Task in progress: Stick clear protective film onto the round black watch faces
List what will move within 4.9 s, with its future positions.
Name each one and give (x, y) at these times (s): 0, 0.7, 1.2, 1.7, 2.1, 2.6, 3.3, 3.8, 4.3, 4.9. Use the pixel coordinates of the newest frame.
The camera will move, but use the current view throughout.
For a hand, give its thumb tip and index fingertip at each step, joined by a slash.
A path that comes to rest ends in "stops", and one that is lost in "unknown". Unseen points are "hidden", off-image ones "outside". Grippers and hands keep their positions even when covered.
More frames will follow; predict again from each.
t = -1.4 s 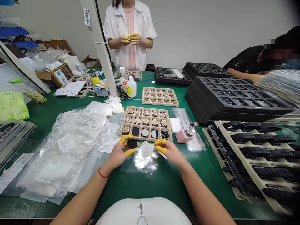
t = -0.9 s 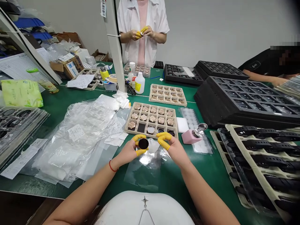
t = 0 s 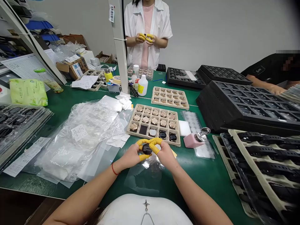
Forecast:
small white and yellow card: (174, 153) (174, 153) (170, 153) (159, 156) (156, 151) (157, 153) (156, 152) (157, 156) (157, 155) hidden
left hand: (151, 156)/(152, 142) (151, 156)/(151, 142) (154, 158)/(152, 146) (154, 159)/(153, 147) (154, 160)/(155, 148) stops
right hand: (151, 144)/(150, 146) (151, 145)/(150, 146) (170, 154)/(172, 153) (156, 153)/(152, 150) (156, 149)/(152, 148) (158, 156)/(149, 155) (160, 153)/(157, 152) (155, 158)/(150, 154) (158, 161)/(151, 157) (157, 154)/(152, 151)

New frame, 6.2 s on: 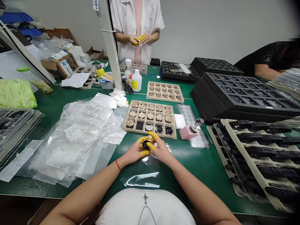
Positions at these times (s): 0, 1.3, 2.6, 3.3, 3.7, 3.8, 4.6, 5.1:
right hand: (150, 140)/(148, 134) (130, 127)/(130, 123) (131, 124)/(131, 125) (130, 126)/(131, 125) (131, 126)/(131, 125) stops

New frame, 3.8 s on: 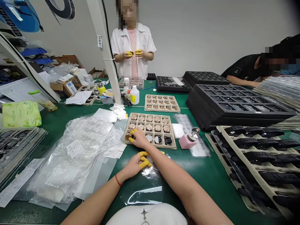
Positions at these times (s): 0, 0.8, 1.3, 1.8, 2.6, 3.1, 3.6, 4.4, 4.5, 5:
round black watch face: (128, 137) (128, 137) (130, 137) (143, 158) (147, 162) (148, 160) (145, 161) (144, 161) (146, 160) (146, 159)
small white wiping cloth: hidden (153, 157) (153, 157) (153, 157) (153, 157) (151, 150) (146, 153) (143, 154) (145, 150) (146, 149)
right hand: (130, 140)/(130, 138) (130, 140)/(130, 138) (132, 139)/(132, 136) (147, 162)/(142, 161) (154, 159)/(151, 159) (153, 156)/(152, 154) (148, 161)/(143, 161) (146, 160)/(142, 161) (148, 157)/(145, 157) (148, 155)/(145, 155)

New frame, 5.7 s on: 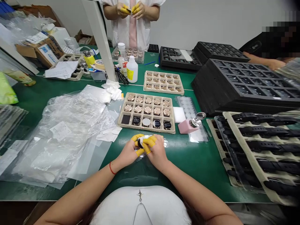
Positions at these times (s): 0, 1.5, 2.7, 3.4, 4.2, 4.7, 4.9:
small white wiping cloth: (143, 140) (144, 134) stops
small white and yellow card: (161, 138) (161, 138) (161, 138) (161, 138) (159, 141) (151, 140) (155, 138)
right hand: (144, 143)/(142, 142) (154, 140)/(154, 141) (148, 141)/(148, 142) (155, 140)/(153, 137) (157, 140)/(154, 139) (151, 139)/(147, 138) (157, 137)/(156, 131)

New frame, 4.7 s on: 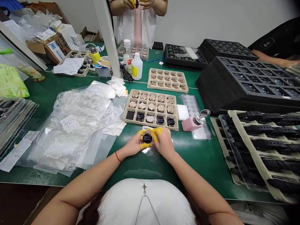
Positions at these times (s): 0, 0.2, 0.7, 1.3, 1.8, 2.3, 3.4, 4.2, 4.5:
round black watch face: (147, 138) (148, 139) (143, 127) (129, 115) stops
round black watch face: (133, 104) (133, 104) (133, 104) (131, 105) (144, 135) (150, 145) (145, 137) (141, 132) (141, 132)
small white and yellow card: (155, 135) (159, 133) (169, 135) stops
left hand: (152, 145)/(151, 134) (153, 146)/(152, 135) (151, 144)/(151, 131) (150, 142)/(153, 139) (150, 141)/(149, 128) (154, 152)/(156, 138) (150, 144)/(149, 133) (146, 137)/(143, 127) (146, 138)/(143, 126)
right hand: (155, 134)/(151, 134) (161, 133)/(159, 127) (144, 125)/(143, 120) (131, 105)/(133, 103) (151, 135)/(147, 136) (155, 143)/(153, 143) (149, 136)/(146, 136) (155, 131)/(153, 127) (149, 136)/(148, 135)

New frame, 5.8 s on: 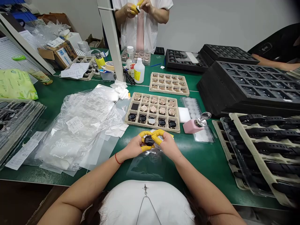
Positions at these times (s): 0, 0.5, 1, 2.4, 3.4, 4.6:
round black watch face: (149, 141) (149, 140) (148, 139) (149, 139) (149, 138) (134, 106)
small white and yellow card: (172, 137) (172, 137) (169, 137) (155, 139) (168, 141) hidden
left hand: (154, 147)/(153, 135) (154, 147)/(153, 135) (153, 146)/(151, 135) (154, 146)/(153, 135) (155, 148)/(154, 134) (40, 125)/(52, 111)
right hand: (153, 137)/(152, 138) (155, 135)/(153, 136) (168, 136)/(168, 136) (158, 141)/(151, 139) (164, 138)/(162, 133) (143, 109)/(147, 107)

